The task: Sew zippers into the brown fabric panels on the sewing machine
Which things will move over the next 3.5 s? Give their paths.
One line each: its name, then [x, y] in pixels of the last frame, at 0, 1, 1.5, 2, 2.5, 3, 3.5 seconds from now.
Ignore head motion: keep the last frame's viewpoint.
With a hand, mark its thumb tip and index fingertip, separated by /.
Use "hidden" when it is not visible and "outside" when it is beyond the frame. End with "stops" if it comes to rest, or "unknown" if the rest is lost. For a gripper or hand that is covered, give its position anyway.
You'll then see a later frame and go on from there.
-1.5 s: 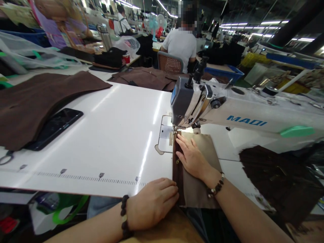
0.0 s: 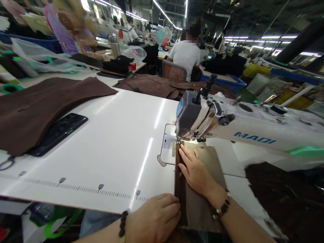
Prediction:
brown fabric panel with pocket slit: [45, 105] [15, 97] [14, 97] [43, 139] [127, 164] [125, 162] [141, 147]
left hand: [181, 222]/[184, 218] [47, 121]/[40, 116] outside [89, 101]/[90, 112] [147, 161]/[152, 142] [144, 215]/[164, 194] [182, 168]/[191, 164]

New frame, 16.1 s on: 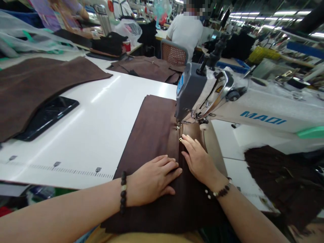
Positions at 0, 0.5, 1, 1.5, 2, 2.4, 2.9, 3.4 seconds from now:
brown fabric panel with pocket slit: [171, 167] [170, 165] [172, 164] [172, 156] [170, 147] [171, 144] [170, 143] [170, 141]
zipper with tan pocket lining: [209, 145] [208, 143] [210, 143] [209, 137] stops
left hand: [177, 194]/[182, 171] [177, 194]/[182, 172] [177, 192]/[182, 170] [177, 177]/[182, 160] [176, 163]/[181, 150] [175, 160]/[179, 151] [179, 167]/[182, 151] [178, 162]/[182, 148]
right hand: [185, 152]/[179, 141] [185, 151]/[180, 139] [185, 150]/[181, 139] [184, 141]/[180, 132] [183, 133]/[180, 128] [184, 135]/[181, 128] stops

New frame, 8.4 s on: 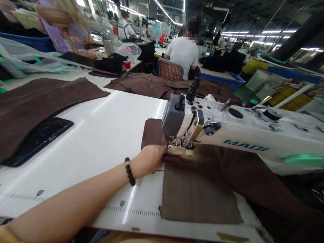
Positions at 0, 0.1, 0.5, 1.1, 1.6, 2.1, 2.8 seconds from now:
brown fabric panel with pocket slit: [218, 157] [219, 157] [215, 159] [209, 152] [213, 163] [204, 169] [205, 165]
zipper with tan pocket lining: [197, 189] [195, 187] [193, 189] [197, 186] [190, 155] [184, 154] [182, 149]
left hand: [161, 156]/[165, 157] [164, 149]/[167, 151] [167, 153]/[170, 150] [167, 149]/[170, 151] [169, 152]/[172, 156] [171, 162]/[168, 163] [173, 177]/[166, 165]

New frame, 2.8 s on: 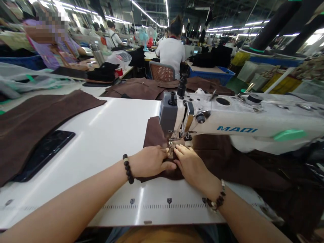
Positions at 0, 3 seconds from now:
brown fabric panel with pocket slit: [205, 154] [195, 156]
left hand: [176, 169]/[169, 160] [175, 166]/[168, 146]

